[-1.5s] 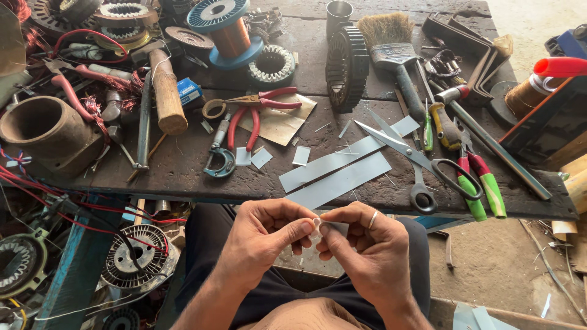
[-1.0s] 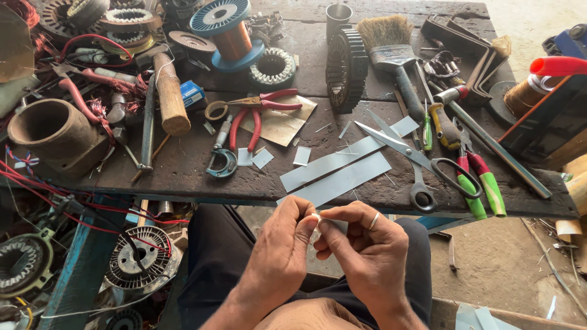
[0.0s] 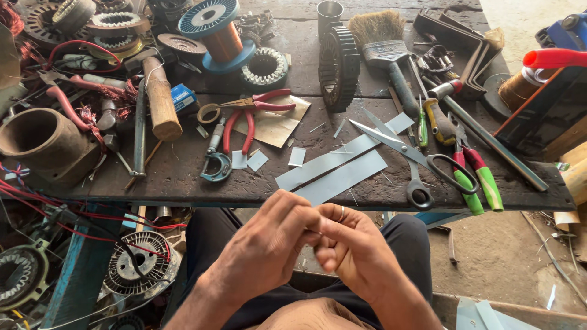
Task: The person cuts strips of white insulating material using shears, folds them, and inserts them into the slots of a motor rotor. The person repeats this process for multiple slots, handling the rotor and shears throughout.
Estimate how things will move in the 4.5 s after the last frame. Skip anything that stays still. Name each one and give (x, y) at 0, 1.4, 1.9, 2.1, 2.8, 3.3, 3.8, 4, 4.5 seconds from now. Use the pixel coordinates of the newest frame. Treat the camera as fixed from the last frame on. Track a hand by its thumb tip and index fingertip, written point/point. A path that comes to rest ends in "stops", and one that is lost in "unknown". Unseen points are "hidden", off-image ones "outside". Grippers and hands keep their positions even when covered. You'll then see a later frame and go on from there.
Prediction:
small white insulation piece: hidden hidden hidden hidden (304, 220) (317, 225) (318, 228) (316, 228) (313, 226)
left hand: (313, 235)/(314, 222) (316, 226)/(317, 217) (310, 223)/(315, 223) (303, 223)/(311, 228) (314, 230)/(310, 199) (299, 228)/(309, 215) (302, 231)/(309, 226) stops
right hand: (324, 220)/(312, 218) (318, 234)/(316, 213) (321, 228)/(319, 213) (317, 229)/(315, 214) (317, 234)/(321, 187) (321, 229)/(317, 216) (317, 231)/(316, 221) stops

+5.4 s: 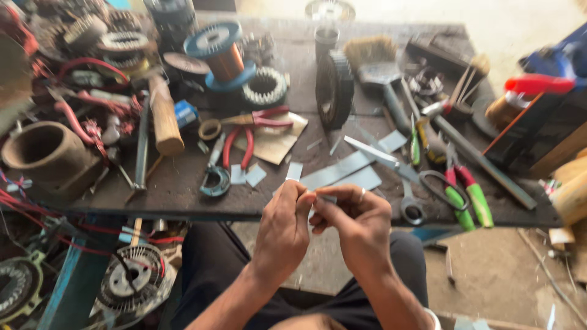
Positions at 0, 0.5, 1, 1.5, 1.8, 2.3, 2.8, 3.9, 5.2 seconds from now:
small white insulation piece: (323, 199) (321, 178) (320, 161) (316, 161) hidden hidden hidden (335, 182) (340, 155)
dark slotted motor core ring: (335, 89) (335, 89) (335, 89) (335, 89) (335, 89) (335, 89) (335, 89) (335, 89) (311, 123)
left hand: (310, 193)/(304, 200) (317, 159)/(320, 149) (314, 155)/(316, 149) (313, 163)/(319, 153) (312, 165)/(311, 160) (315, 169)/(314, 165) (308, 168)/(312, 168) (321, 173)/(321, 171) (314, 78)/(298, 117)
right hand: (319, 202)/(318, 195) (334, 151)/(328, 144) (326, 157)/(317, 158) (311, 169)/(307, 168) (309, 172)/(306, 165) (312, 180)/(310, 173) (312, 176)/(311, 167) (329, 191)/(335, 169) (340, 158)/(345, 154)

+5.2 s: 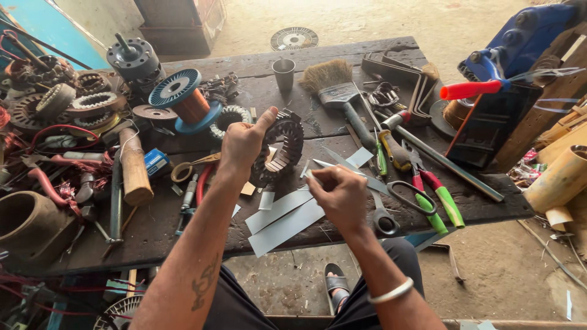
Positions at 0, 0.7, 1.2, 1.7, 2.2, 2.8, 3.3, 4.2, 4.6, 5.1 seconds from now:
small white insulation piece: (309, 174) (291, 157) (293, 158) (295, 159) (296, 158) (297, 157) hidden hidden hidden hidden
dark slotted motor core ring: (278, 149) (274, 145) (278, 146) (278, 145) (282, 143) (284, 143) (309, 162) (296, 168) stops
left hand: (274, 110)/(266, 145) (269, 106)/(262, 142) (282, 112)/(272, 146) (282, 111)/(273, 146) (287, 113)/(273, 147) (289, 114)/(280, 145) (318, 170)/(297, 167) (276, 138)/(278, 140) (275, 141)/(281, 138) (247, 149)/(265, 143)
right hand: (309, 177)/(314, 173) (291, 159)/(295, 156) (291, 161)/(293, 156) (294, 163)/(299, 154) (296, 161)/(298, 157) (302, 159)/(303, 152) (304, 162)/(312, 131) (296, 163)/(307, 139) (296, 161)/(311, 135) (298, 157)/(314, 131)

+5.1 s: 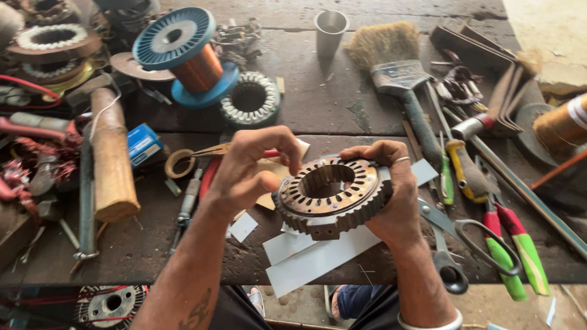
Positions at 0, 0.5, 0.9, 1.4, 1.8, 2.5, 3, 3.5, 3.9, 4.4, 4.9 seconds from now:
dark slotted motor core ring: (332, 193) (327, 194) (322, 191) (321, 183) (314, 180) (313, 180) (310, 177) (307, 163) (299, 146) (301, 151) (303, 152)
left hand: (282, 200)/(297, 169) (304, 251)/(296, 188) (300, 247)/(283, 186) (297, 231)/(274, 184) (292, 230)/(271, 181) (291, 229)/(271, 183) (288, 229)/(267, 181) (287, 206)/(287, 166) (282, 160)/(293, 150) (281, 161)/(292, 155) (281, 163)/(291, 158)
right hand: (337, 186)/(366, 154) (339, 205)/(335, 157) (343, 208)/(331, 160) (352, 199)/(328, 175) (334, 195)/(320, 159) (340, 198)/(322, 163) (334, 197)/(320, 148) (330, 171)/(331, 122) (322, 167)/(326, 103) (333, 156)/(347, 141) (321, 171)/(324, 169)

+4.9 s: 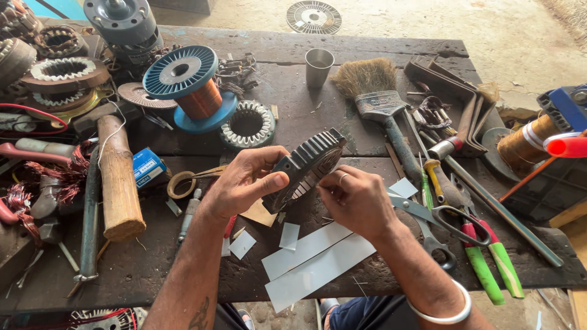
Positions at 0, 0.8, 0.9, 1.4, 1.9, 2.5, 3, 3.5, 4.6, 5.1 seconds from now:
small white insulation piece: hidden hidden hidden hidden hidden (271, 119) (322, 244) (318, 303) (330, 287) (337, 310)
dark slotted motor core ring: (305, 170) (297, 171) (298, 171) (290, 167) (285, 162) (295, 167) stops
left hand: (285, 180)/(293, 175) (280, 181)/(295, 173) (279, 181)/(295, 173) (290, 155)/(295, 156) (290, 161)/(291, 154) (261, 116)/(266, 106) (301, 246)/(305, 228) (323, 271)/(323, 245) (318, 287)/(315, 277) (319, 289)/(318, 279)
right hand: (319, 189)/(323, 186) (316, 186)/(331, 176) (317, 183)/(339, 167) (328, 173)/(345, 129) (333, 171)/(352, 128) (334, 173)/(356, 130) (347, 264)/(369, 224) (348, 274)/(349, 266) (333, 289)/(330, 270) (340, 310)/(341, 307)

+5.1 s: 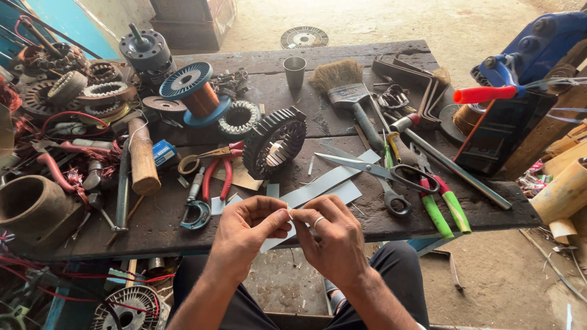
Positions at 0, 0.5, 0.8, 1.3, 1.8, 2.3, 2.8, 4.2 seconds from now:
small white insulation piece: (290, 215) (294, 219) (290, 215) (288, 164) (289, 165) (289, 165) (286, 161) hidden
dark slotted motor core ring: (274, 142) (274, 142) (274, 142) (282, 139) (281, 141) (282, 141) (283, 139) (285, 185)
left hand: (284, 212)/(286, 209) (281, 215)/(287, 208) (282, 210)/(287, 199) (302, 103)/(281, 106) (299, 111)/(277, 121) (297, 112)/(276, 124) (295, 111)/(276, 123) (300, 202)/(277, 169)
right hand: (296, 219)/(293, 213) (292, 228)/(290, 208) (288, 225)/(291, 204) (288, 165)/(291, 163) (284, 164)/(286, 167) (281, 171)/(291, 161) (288, 166)/(294, 163) (303, 183)/(291, 159)

